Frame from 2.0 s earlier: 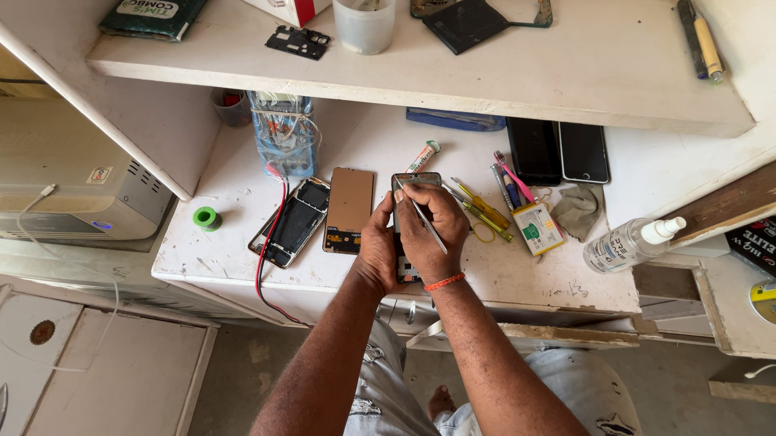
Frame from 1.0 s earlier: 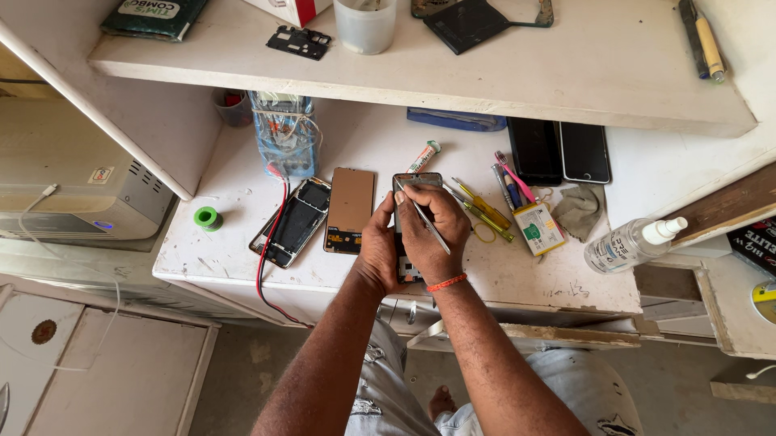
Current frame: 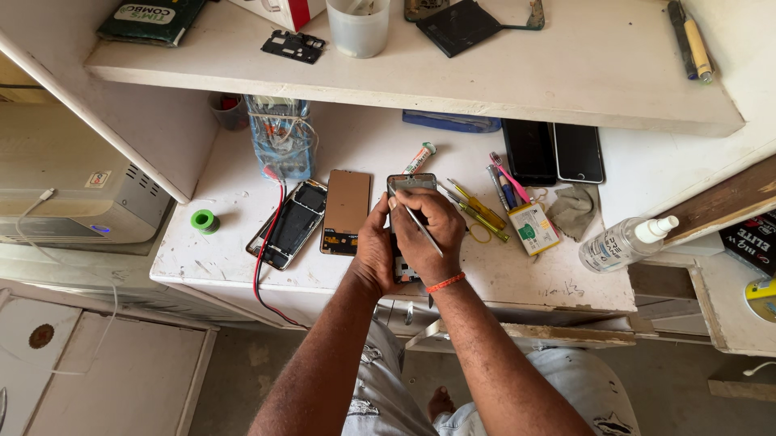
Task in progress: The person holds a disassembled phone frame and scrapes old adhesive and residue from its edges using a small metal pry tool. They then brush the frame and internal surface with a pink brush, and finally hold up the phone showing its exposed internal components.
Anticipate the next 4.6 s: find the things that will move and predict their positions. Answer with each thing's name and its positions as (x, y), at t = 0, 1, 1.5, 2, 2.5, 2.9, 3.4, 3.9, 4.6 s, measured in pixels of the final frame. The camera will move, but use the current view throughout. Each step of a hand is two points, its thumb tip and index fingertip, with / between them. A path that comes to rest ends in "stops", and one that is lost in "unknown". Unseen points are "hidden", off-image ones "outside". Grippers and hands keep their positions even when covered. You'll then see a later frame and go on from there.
thin metal pry tool: (416, 222) (452, 313) (470, 311) (469, 307) (463, 307) (462, 307) (458, 300) (452, 288) (451, 278)
left hand: (382, 193)/(427, 214) (369, 191)/(429, 195) (363, 190)/(424, 192) (367, 190)/(425, 193) (365, 189)/(423, 193) (361, 191)/(421, 192) (368, 190)/(425, 193) (370, 190)/(429, 198) (372, 190)/(431, 197)
right hand: (397, 203)/(400, 196) (426, 287)/(433, 277) (448, 287)/(453, 277) (448, 281)/(452, 271) (446, 280)/(453, 273) (446, 281)/(452, 275) (443, 271)/(450, 265) (439, 262)/(444, 258) (437, 250)/(441, 250)

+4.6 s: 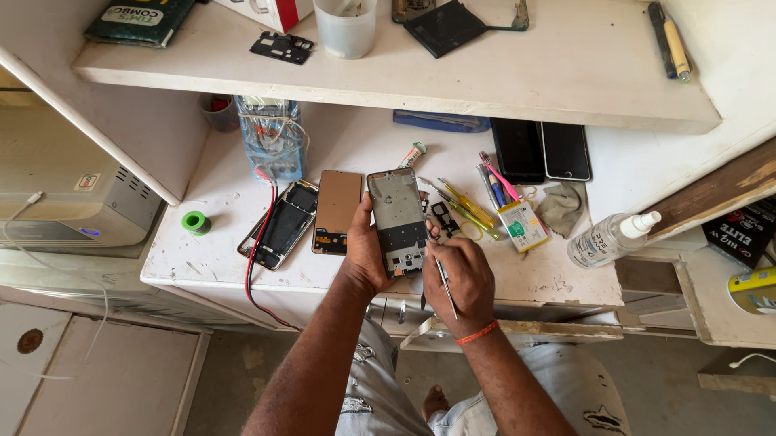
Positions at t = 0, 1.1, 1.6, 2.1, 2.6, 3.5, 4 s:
thin metal pry tool: (443, 276) (448, 221) (460, 212) (462, 220) (459, 220) (479, 214) (474, 206)
left hand: (364, 190)/(422, 197) (376, 191)/(430, 203) (377, 189)/(432, 208) (380, 191)/(432, 207) (380, 189)/(434, 207) (376, 191)/(432, 211) (383, 190)/(437, 213)
right hand: (428, 249)/(432, 249) (431, 197)/(439, 194) (436, 191)/(439, 187) (440, 198)/(442, 194) (437, 198)/(440, 196) (455, 190)/(457, 177) (445, 180)/(445, 188)

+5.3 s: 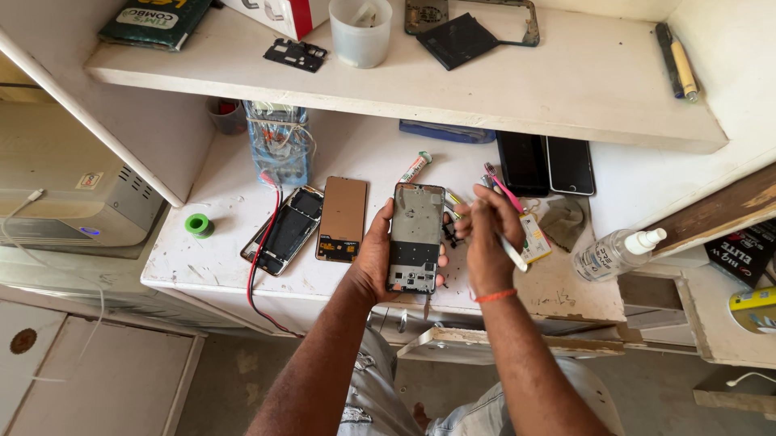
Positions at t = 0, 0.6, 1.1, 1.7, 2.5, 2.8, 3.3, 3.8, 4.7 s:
thin metal pry tool: (500, 239) (480, 240) (478, 228) (480, 227) (482, 227) (480, 226) (484, 220) (490, 208) (483, 207)
right hand: (478, 202)/(475, 191) (481, 238)/(460, 210) (456, 203)/(460, 193) (452, 205)/(456, 199) (455, 205)/(457, 199) (452, 205)/(456, 200) (455, 204)/(456, 197) (459, 197)/(459, 192) (450, 195)/(453, 193)

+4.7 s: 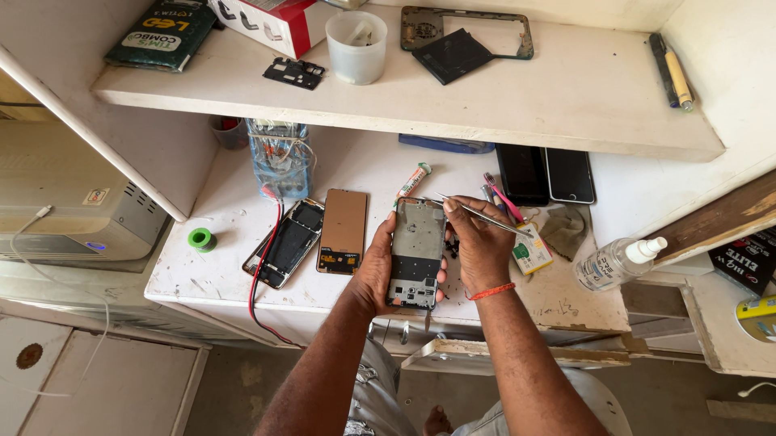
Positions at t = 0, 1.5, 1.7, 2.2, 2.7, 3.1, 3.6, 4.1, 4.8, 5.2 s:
thin metal pry tool: (484, 217) (483, 221) (478, 220) (484, 218) (488, 220) (491, 222) (489, 218) (485, 211) (495, 221) (502, 232)
right hand: (450, 205)/(454, 203) (450, 204)/(453, 205) (451, 208)/(452, 211) (450, 206)/(452, 204) (453, 206)/(454, 206) (459, 206)/(461, 207) (451, 204)/(455, 204) (451, 202)/(455, 204) (463, 207)/(467, 207) (475, 217)/(481, 218)

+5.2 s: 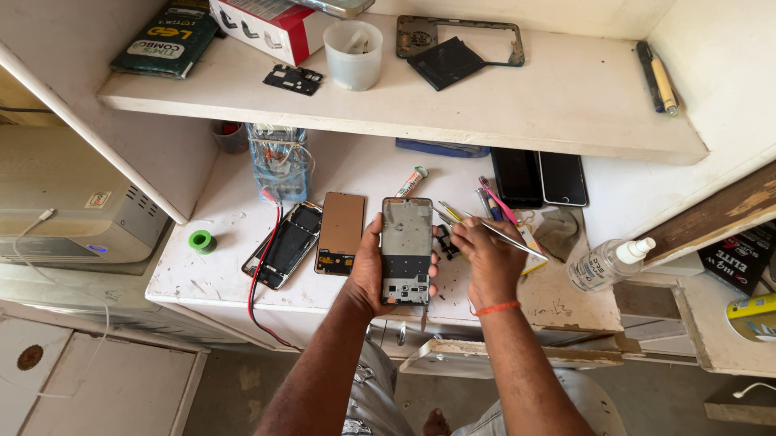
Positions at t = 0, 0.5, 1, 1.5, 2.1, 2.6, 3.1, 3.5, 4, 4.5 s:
thin metal pry tool: (497, 234) (493, 271) (458, 292) (491, 252) (461, 267) (463, 267) (458, 263) stops
pink brush: (498, 201) (498, 201) (498, 201) (498, 201) (498, 201) (498, 201) (495, 200) (499, 196) (493, 219) (455, 288)
left hand: (376, 211)/(437, 231) (373, 210)/(431, 227) (367, 212)/(426, 220) (365, 218)/(422, 221) (372, 221)/(424, 231) (372, 216)/(425, 225) (366, 219)/(421, 228) (365, 216)/(424, 224) stops
right hand: (471, 220)/(477, 221) (467, 253)/(467, 240) (445, 268)/(446, 253) (471, 248)/(474, 242) (451, 265)/(473, 277) (452, 261)/(467, 270) (502, 204)/(503, 200) (510, 209)/(510, 205) (493, 233)/(500, 223) (471, 295)/(477, 297)

